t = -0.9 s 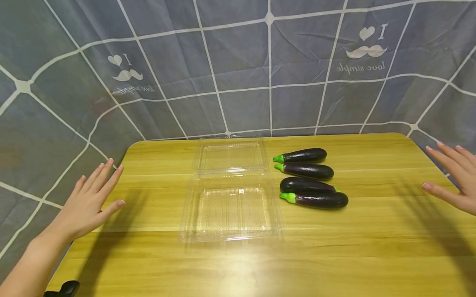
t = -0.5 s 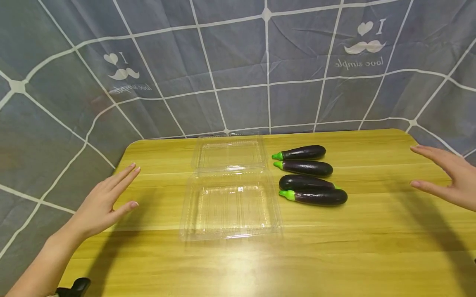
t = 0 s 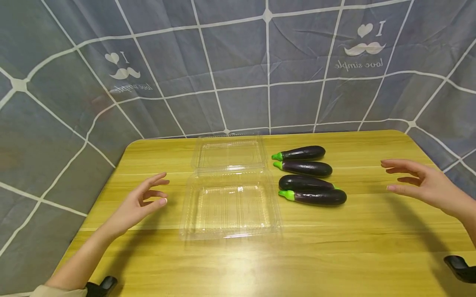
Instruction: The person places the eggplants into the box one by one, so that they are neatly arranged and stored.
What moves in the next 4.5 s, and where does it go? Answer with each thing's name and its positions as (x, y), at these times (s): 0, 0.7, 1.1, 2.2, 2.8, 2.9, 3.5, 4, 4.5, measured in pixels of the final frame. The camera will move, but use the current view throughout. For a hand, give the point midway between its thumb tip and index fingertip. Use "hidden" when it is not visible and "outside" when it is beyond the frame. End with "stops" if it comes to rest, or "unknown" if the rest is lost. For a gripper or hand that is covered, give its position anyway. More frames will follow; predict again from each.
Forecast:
dark purple eggplant with green stem: (315, 196) (315, 196) (315, 196) (314, 198) (314, 195) (315, 192) (314, 183) (296, 179) (273, 177)
left hand: (163, 188) (183, 197) stops
right hand: (383, 174) (347, 187) (338, 191) (334, 198) (334, 195) (336, 192) (336, 181) (317, 177) (295, 174)

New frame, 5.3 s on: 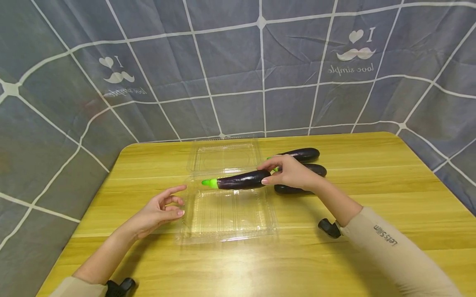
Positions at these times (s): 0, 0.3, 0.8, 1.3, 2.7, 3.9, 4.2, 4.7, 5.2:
dark purple eggplant with green stem: (238, 181) (230, 185) (224, 190) (225, 192) stops
right hand: (257, 176) (246, 181) (239, 186) (238, 189) (238, 191) (286, 177) (297, 179) (308, 184) (310, 187)

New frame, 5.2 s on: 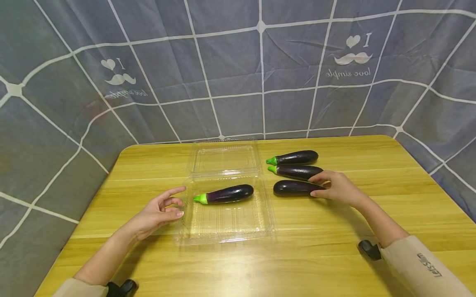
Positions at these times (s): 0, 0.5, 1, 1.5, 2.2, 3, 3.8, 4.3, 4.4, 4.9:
dark purple eggplant with green stem: (302, 188) (302, 188) (301, 188) (298, 186) (298, 182) (288, 178) (258, 180) (238, 188) (234, 190) (224, 197)
right hand: (308, 189) (308, 189) (307, 190) (306, 188) (305, 184) (295, 180) (264, 182) (245, 187) (241, 189) (229, 197)

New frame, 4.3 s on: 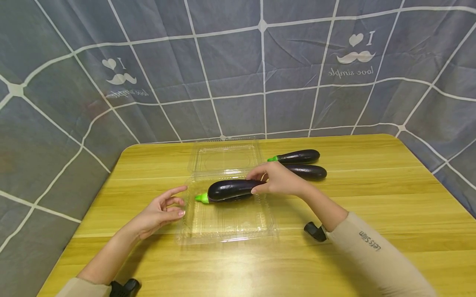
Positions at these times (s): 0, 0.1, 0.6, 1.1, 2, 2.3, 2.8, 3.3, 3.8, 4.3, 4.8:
dark purple eggplant with green stem: (239, 188) (236, 190) (226, 197) (224, 204) (224, 208) stops
right hand: (247, 187) (242, 189) (230, 197) (228, 203) (227, 211) (228, 209) (238, 198) (262, 183) (284, 179) (304, 173) (313, 170)

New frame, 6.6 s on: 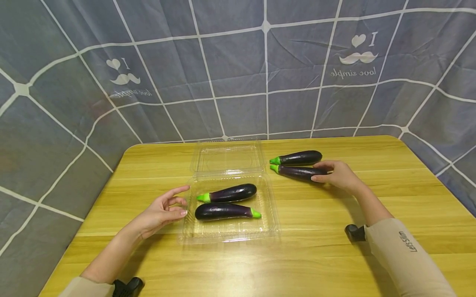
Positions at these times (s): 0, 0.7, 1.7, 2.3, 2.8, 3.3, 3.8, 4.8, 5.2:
dark purple eggplant with green stem: (301, 172) (301, 171) (303, 171) (300, 173) (293, 176) (285, 177) (277, 179) (254, 193) (245, 199)
right hand: (310, 172) (310, 171) (314, 171) (313, 173) (306, 176) (298, 177) (290, 179) (268, 191) (259, 196)

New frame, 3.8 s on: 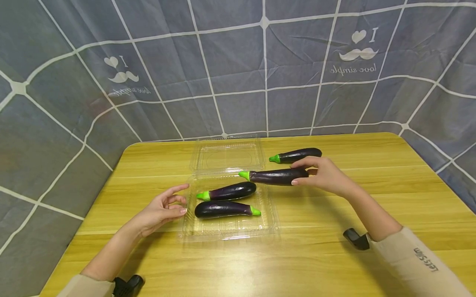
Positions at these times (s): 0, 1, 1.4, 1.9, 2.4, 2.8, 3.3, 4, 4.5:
dark purple eggplant with green stem: (276, 177) (254, 191) (244, 197) (235, 207) (231, 215) (229, 218) stops
right hand: (290, 177) (268, 188) (258, 193) (247, 203) (241, 211) (238, 215) (239, 219) (249, 200) (268, 183)

